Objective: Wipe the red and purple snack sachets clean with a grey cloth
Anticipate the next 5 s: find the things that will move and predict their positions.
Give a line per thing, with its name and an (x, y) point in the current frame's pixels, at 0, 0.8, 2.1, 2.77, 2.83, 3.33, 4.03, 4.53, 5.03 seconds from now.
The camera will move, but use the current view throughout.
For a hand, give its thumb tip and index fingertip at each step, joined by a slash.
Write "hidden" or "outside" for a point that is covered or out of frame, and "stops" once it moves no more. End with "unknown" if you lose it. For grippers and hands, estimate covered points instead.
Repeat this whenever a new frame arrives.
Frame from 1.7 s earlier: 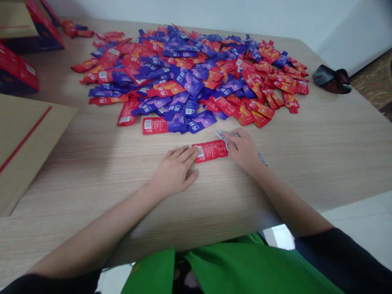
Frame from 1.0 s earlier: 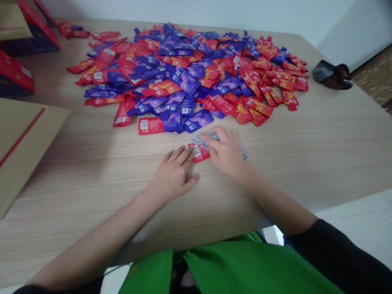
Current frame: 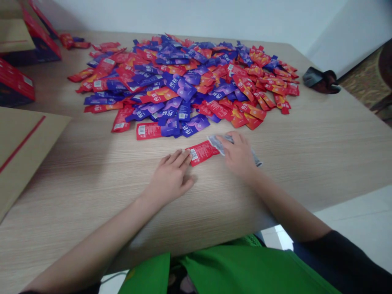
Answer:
grey cloth: (223, 142) (253, 144) (234, 163) (245, 169) (248, 169) (245, 153) (263, 147) stops
red snack sachet: (203, 152) (215, 161) (204, 167) (210, 159) (210, 160) (213, 162) (181, 76) hidden hidden
left hand: (193, 176)/(192, 157) (206, 154)/(205, 150) (195, 175)/(195, 170) (196, 174)/(195, 171) (196, 174)/(196, 171) (206, 169)/(209, 148) (170, 76)/(176, 74) (163, 46)/(164, 39) (184, 58)/(182, 52)
right hand: (226, 147)/(217, 138) (253, 140)/(245, 131) (213, 162)/(202, 152) (223, 168)/(207, 158) (227, 166)/(212, 158) (239, 148)/(235, 148) (195, 78)/(190, 80) (174, 48)/(173, 44) (211, 59)/(213, 55)

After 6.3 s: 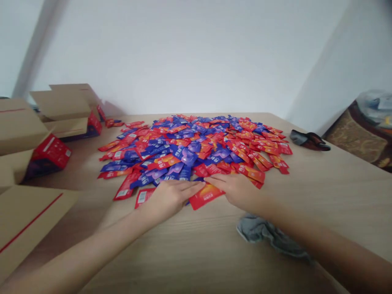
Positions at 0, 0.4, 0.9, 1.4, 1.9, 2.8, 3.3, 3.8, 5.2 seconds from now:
grey cloth: (269, 234) (269, 234) (241, 219) (235, 230) (220, 227) (243, 239) (256, 238) (240, 209) (258, 213)
red snack sachet: (206, 194) (211, 246) (215, 246) (214, 245) (210, 246) (219, 247) (219, 231) (223, 225) (225, 232)
left hand: (190, 193)/(204, 187) (187, 249)/(200, 231) (194, 291)/(200, 255) outside/(202, 255) outside/(203, 255) outside/(204, 256) (202, 291)/(206, 256) (222, 268)/(224, 238) (200, 234)/(202, 231)
right hand: (221, 187)/(204, 181) (241, 236)/(220, 210) (242, 227)/(235, 212) (236, 236)/(229, 217) (223, 237)/(211, 224) (243, 246)/(229, 226) (261, 246)/(245, 232) (242, 213)/(230, 199) (261, 211)/(249, 201)

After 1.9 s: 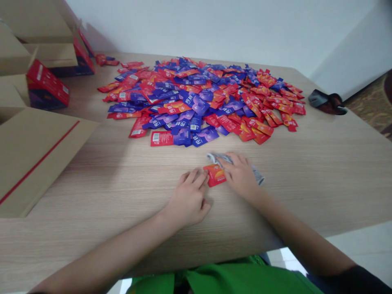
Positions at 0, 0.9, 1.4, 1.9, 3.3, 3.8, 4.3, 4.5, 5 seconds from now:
grey cloth: (227, 161) (245, 168) (253, 170) (243, 151) (260, 150) (240, 168) (237, 162) (240, 161) (239, 165)
red snack sachet: (216, 174) (223, 175) (224, 165) (228, 162) (228, 167) (226, 168) (224, 169) (221, 168) (220, 169)
left hand: (206, 201)/(209, 179) (207, 198)/(210, 180) (208, 196)/(211, 180) (223, 186)/(227, 170) (207, 166)/(208, 165) (202, 184)/(209, 170) (207, 179)/(213, 165) (208, 187)/(209, 169) (208, 185)/(209, 170)
right hand: (226, 170)/(216, 161) (242, 175)/(232, 163) (255, 177)/(243, 169) (244, 156)/(235, 145) (265, 152)/(256, 144) (214, 165)/(203, 157) (239, 168)/(230, 158) (232, 161)/(232, 157) (233, 163)/(232, 162)

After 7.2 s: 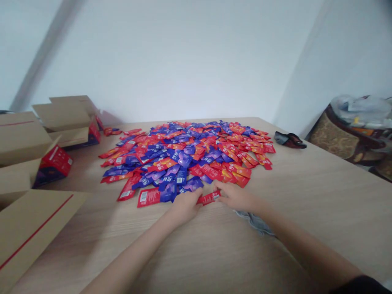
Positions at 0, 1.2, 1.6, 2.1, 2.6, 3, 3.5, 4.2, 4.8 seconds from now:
grey cloth: (256, 222) (256, 222) (256, 222) (256, 222) (237, 203) (224, 214) (242, 234) (244, 208) (241, 205)
red snack sachet: hidden hidden (203, 126) (192, 211) (206, 241) (205, 241) (205, 243) (207, 242) (210, 243)
left hand: (200, 204)/(203, 197) (187, 135)/(183, 131) (204, 134)/(203, 132) (173, 222)/(180, 210) (190, 268)/(194, 241) (195, 270)/(196, 242) (198, 267)/(194, 247) (195, 245)/(191, 227) (191, 261)/(196, 244)

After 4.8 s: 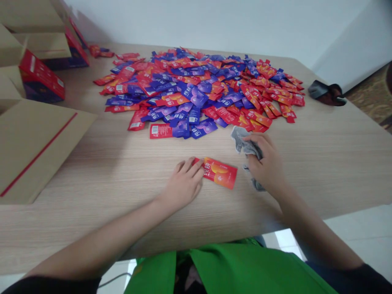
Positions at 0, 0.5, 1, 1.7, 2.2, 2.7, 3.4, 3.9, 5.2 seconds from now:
grey cloth: (250, 149) (259, 165) (264, 160) (244, 157) (218, 157) (200, 162) (235, 164) (243, 148) (211, 158)
red snack sachet: (217, 172) (218, 166) (217, 159) (216, 162) (208, 164) (226, 162) (212, 164) (217, 159) (213, 162)
left hand: (200, 181)/(205, 172) (204, 187)/(203, 175) (203, 192)/(208, 176) (202, 187)/(205, 168) (200, 184)/(201, 166) (199, 184)/(200, 168) (203, 185)/(202, 167) (205, 187)/(203, 166) (201, 184)/(203, 168)
right hand: (254, 154)/(243, 140) (256, 161)/(258, 150) (260, 150)/(264, 139) (235, 144)/(238, 136) (217, 161)/(216, 154) (204, 160)/(200, 157) (232, 160)/(238, 151) (237, 154)/(234, 137) (223, 162)/(211, 151)

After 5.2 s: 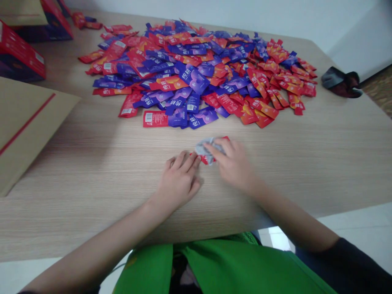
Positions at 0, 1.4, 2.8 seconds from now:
grey cloth: (209, 150) (245, 138) (206, 145)
red snack sachet: (211, 156) (218, 145) (222, 147)
left hand: (197, 178)/(200, 161) (208, 152)/(206, 141) (204, 163)/(206, 152)
right hand: (221, 156)/(209, 144) (252, 140)/(241, 127) (219, 149)/(208, 137)

